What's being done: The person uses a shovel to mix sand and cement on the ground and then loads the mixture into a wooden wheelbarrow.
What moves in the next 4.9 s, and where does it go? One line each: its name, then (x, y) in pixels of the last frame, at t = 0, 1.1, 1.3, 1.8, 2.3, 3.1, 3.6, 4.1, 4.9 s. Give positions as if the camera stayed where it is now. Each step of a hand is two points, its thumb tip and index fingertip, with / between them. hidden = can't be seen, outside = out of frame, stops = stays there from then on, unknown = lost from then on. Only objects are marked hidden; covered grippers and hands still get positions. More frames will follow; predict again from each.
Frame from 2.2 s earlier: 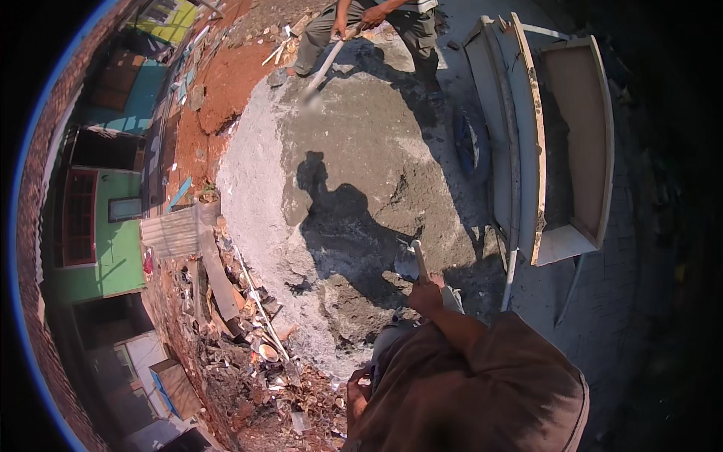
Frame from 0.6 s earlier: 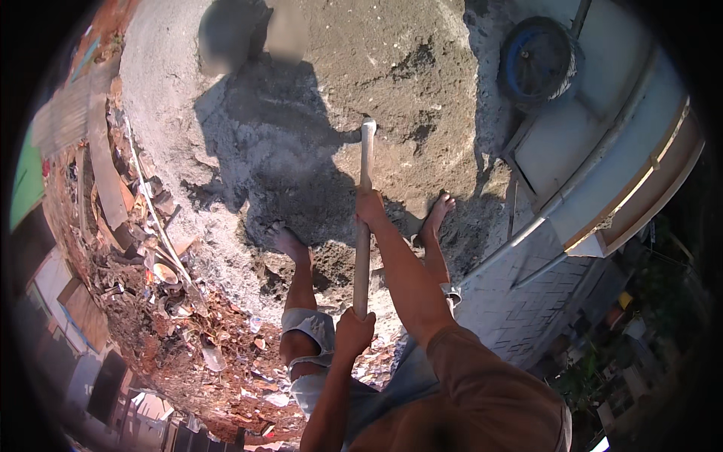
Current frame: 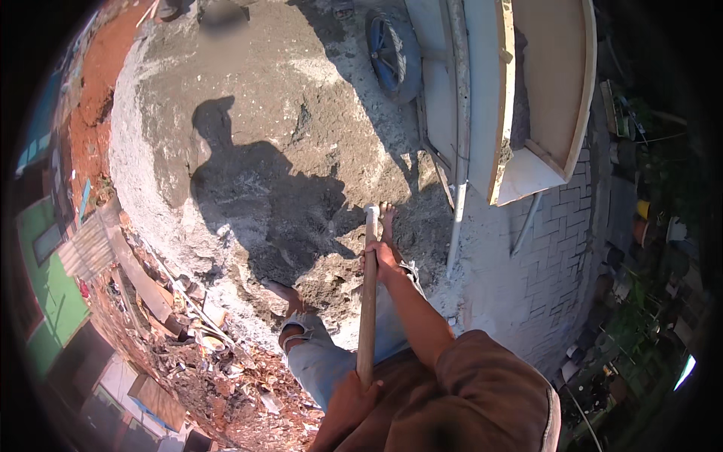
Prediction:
long wooden-handled hoe (shovel): (369, 277) (537, 202) (483, 254) (352, 203) (256, 276) (455, 306) (593, 170) (471, 280) (278, 263)
left hand: (379, 381)/(356, 383) (334, 219)/(322, 201) (355, 332)/(340, 327) (305, 317)/(290, 317) (276, 344)/(266, 346) (421, 400)/(400, 383) (287, 142)/(277, 94) (345, 367)/(333, 353) (340, 320)/(342, 333)
right hand: (367, 246)/(366, 248) (555, 204)/(551, 206) (488, 252)/(489, 253) (366, 165)/(367, 171) (261, 271)/(265, 277) (474, 262)/(467, 265) (623, 169)/(610, 165) (505, 239)/(496, 242) (283, 274)/(289, 261)

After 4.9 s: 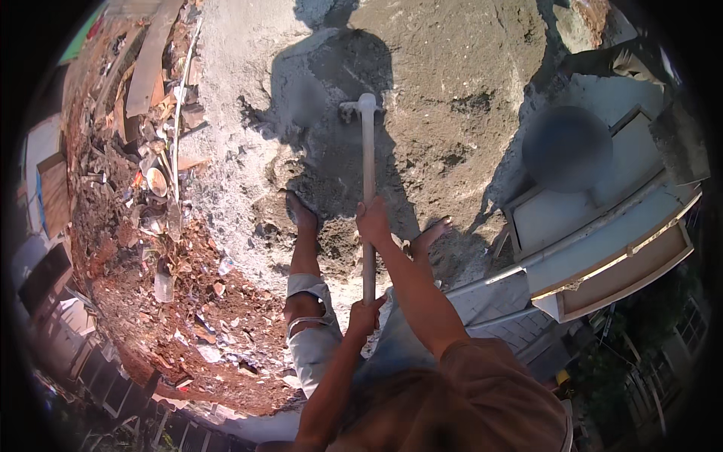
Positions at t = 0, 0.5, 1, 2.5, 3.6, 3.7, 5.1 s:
long wooden-handled hoe (shovel): (369, 190) (404, 264) (515, 360) (562, 106) (451, 271) (462, 280) (556, 299)
left hand: (386, 297)/(377, 311) (424, 358)/(409, 374) (549, 444)/(530, 439) (434, 310)/(401, 293) (481, 369)/(436, 373) (507, 378)/(458, 384) (369, 330)/(358, 323)
right hand: (361, 203)/(375, 196) (389, 243)/(388, 243) (500, 304)/(495, 303) (609, 65)/(592, 54) (437, 207)/(431, 213) (449, 227)/(444, 233) (582, 282)/(577, 282)

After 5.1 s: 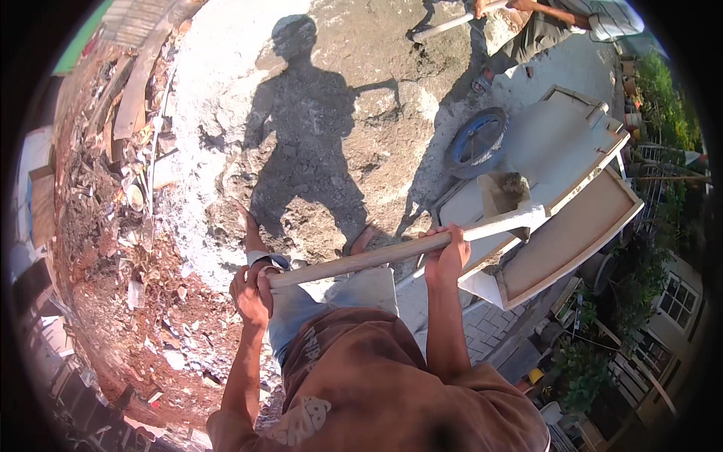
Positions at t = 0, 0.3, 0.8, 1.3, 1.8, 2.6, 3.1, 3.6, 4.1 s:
long wooden-handled hoe (shovel): (429, 243) (368, 129) (305, 210) (334, 256) (462, 338) (532, 310) (458, 289) (488, 304) (467, 292)
left hand: (266, 275)/(262, 273) (311, 284)/(296, 271) (304, 274)/(292, 281) (340, 321)/(314, 320) (493, 442)/(513, 383) (405, 235)/(396, 229) (333, 259)/(323, 251) (399, 273)/(392, 261) (381, 256)/(369, 239)
right hand: (456, 224)/(452, 226) (370, 99)/(375, 99) (303, 217)/(306, 224) (342, 222)/(342, 226) (453, 298)/(452, 298) (555, 310)/(549, 312) (474, 278)/(474, 277) (508, 296)/(506, 295) (486, 284)/(484, 284)

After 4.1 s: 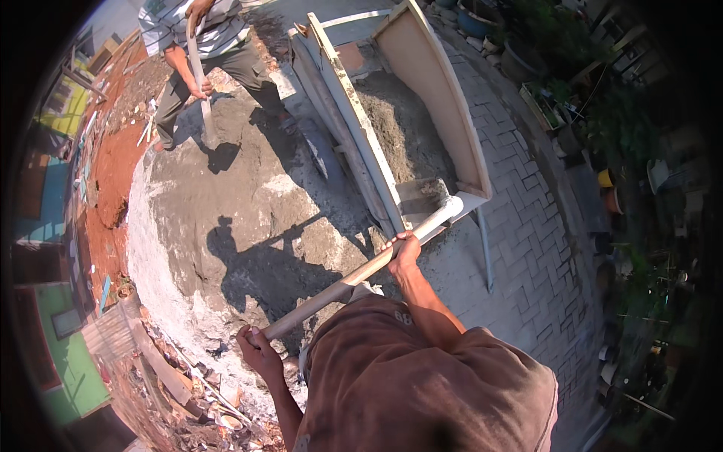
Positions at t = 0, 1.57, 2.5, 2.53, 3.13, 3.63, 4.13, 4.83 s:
long wooden-handled hoe (shovel): (373, 266) (357, 302) (139, 324) (135, 321) (253, 319) (259, 308) (301, 308) (442, 261)
left hand: (258, 328)/(254, 325) (281, 391)/(280, 391) (231, 324)/(233, 327) (225, 320)/(228, 323) (291, 311)/(298, 312) (286, 313)/(293, 315) (303, 359)/(297, 365) (435, 208)/(412, 218)
right hand: (403, 232)/(403, 234) (371, 260)/(372, 261) (131, 356)/(132, 346) (139, 356)/(138, 344) (262, 324)/(258, 313) (279, 312)/(281, 306) (306, 284)/(312, 292) (475, 255)/(473, 254)

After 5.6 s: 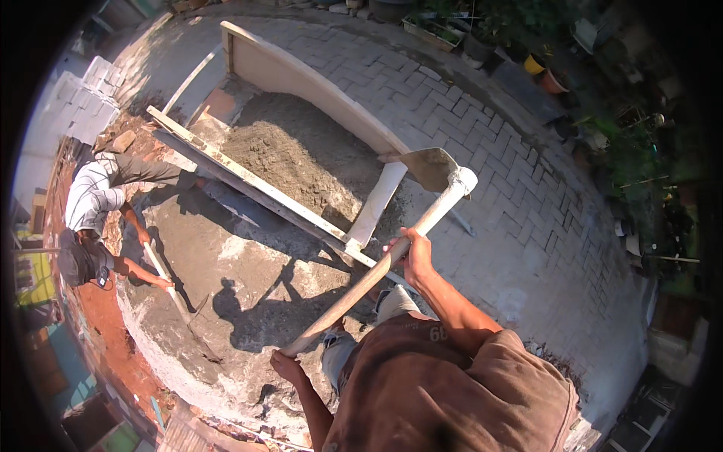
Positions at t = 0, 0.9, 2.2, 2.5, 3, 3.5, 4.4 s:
long wooden-handled hoe (shovel): (390, 259) (312, 296) (335, 285) (368, 296) (384, 323) (411, 306) (406, 232)
left hand: (273, 351)/(275, 350) (353, 447)/(363, 440) (366, 305)/(372, 312) (400, 320)/(407, 329) (403, 364)/(412, 376) (391, 395)/(363, 368) (348, 365)/(348, 363)
right hand: (404, 230)/(402, 233) (294, 312)/(300, 304) (322, 274)/(328, 275) (366, 294)/(369, 292) (368, 302)/(373, 303) (408, 245)/(410, 248) (411, 202)/(410, 204)

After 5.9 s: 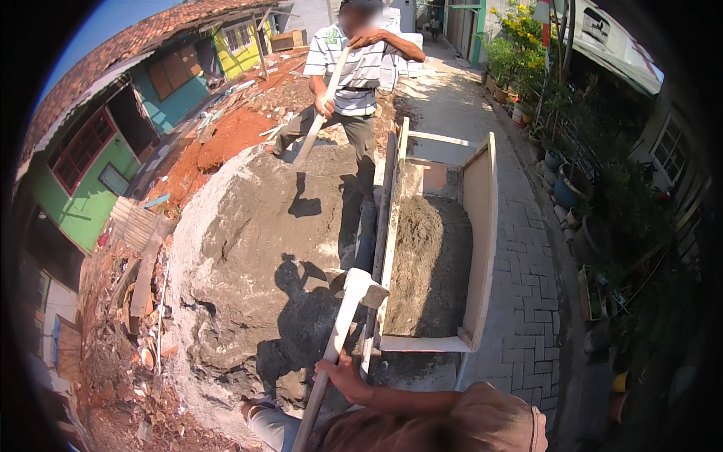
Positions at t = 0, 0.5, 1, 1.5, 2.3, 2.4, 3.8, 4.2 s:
long wooden-handled hoe (shovel): (337, 339) (284, 386) (262, 323) (288, 390) (351, 366) (353, 327) (283, 365) (293, 409)
left hand: outside outside (290, 383)/(293, 395) (298, 424)/(298, 436) (252, 336)/(257, 335) (227, 302)/(230, 299) (300, 427)/(302, 439) (300, 435)/(301, 449)
right hand: (319, 363)/(323, 359) (280, 359)/(284, 361) (257, 332)/(266, 330) (290, 392)/(295, 396) (421, 351)/(420, 354) (424, 321)/(421, 325) (281, 380)/(289, 382) (293, 413)/(297, 416)

